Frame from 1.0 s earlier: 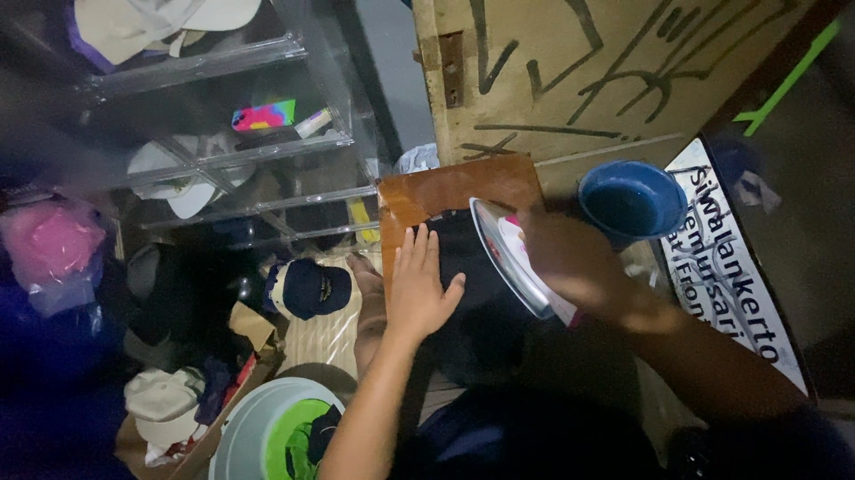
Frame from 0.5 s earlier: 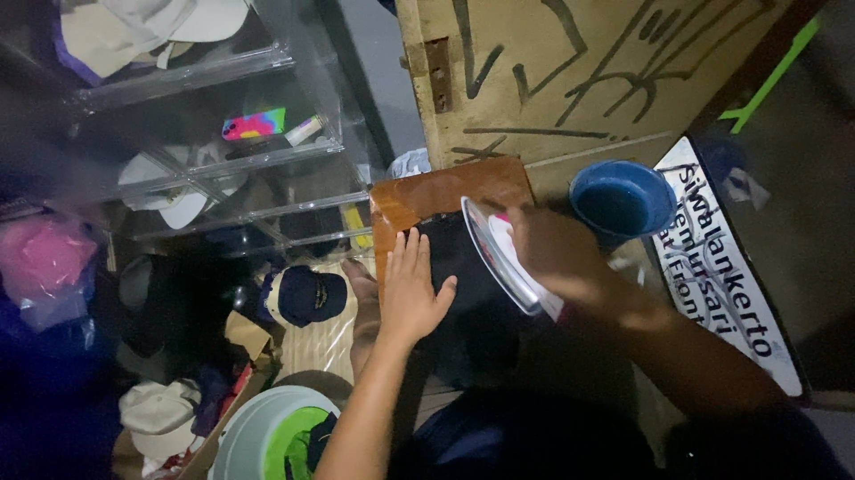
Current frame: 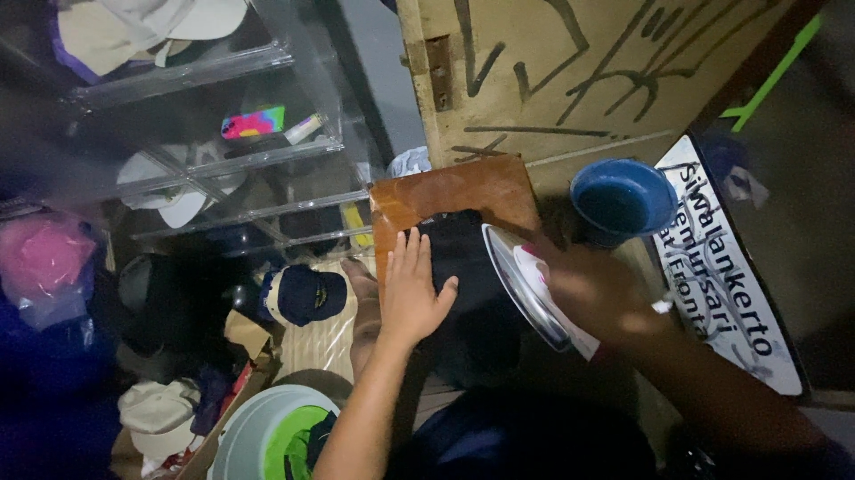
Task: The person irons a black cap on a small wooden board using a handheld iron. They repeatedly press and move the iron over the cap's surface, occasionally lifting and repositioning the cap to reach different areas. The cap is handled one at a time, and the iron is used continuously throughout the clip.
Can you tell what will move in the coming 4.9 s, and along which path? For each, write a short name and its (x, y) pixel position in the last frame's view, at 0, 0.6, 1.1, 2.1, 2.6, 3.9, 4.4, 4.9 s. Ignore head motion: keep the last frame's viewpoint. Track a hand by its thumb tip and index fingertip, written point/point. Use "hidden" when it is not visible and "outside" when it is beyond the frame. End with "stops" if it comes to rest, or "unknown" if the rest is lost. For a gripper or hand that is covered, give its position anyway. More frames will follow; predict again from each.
pink and white clothes iron: (537, 289) (532, 285) (501, 266) (491, 252) (489, 254) (475, 244) (471, 249) (460, 253)
left hand: (456, 280)/(426, 239) (455, 279)/(425, 238) (455, 281)/(419, 235) (417, 230)/(414, 235) (435, 225)/(430, 230) (437, 223)/(429, 233) (440, 225)/(430, 235) (191, 291)/(202, 291)
right hand: (525, 244)/(530, 270) (521, 257)/(528, 272) (479, 235)/(494, 246) (474, 233)/(494, 226) (470, 234)/(494, 230) (449, 242)/(467, 221) (447, 246)/(459, 224) (437, 246)/(455, 229)

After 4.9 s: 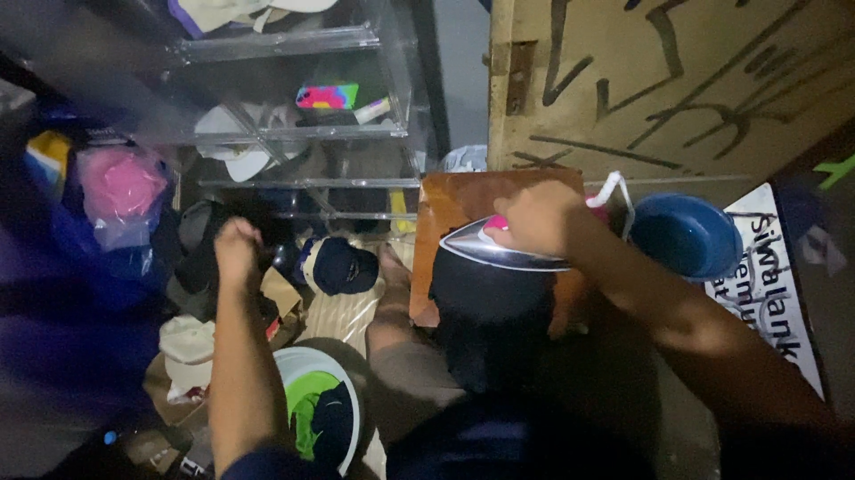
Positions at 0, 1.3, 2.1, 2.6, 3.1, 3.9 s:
pink and white clothes iron: (510, 243) (513, 235) (581, 255) (591, 257) (532, 240) (526, 239)
left hand: (245, 229)/(254, 231) (436, 225)/(439, 232) (431, 227)/(429, 240) (431, 216)/(432, 209) (439, 220)/(447, 229) (436, 221)/(441, 229)
right hand: (490, 232)/(510, 219) (491, 221)/(515, 208) (569, 230)/(592, 227) (581, 233)/(615, 228) (507, 217)/(537, 214) (508, 215)/(537, 214)

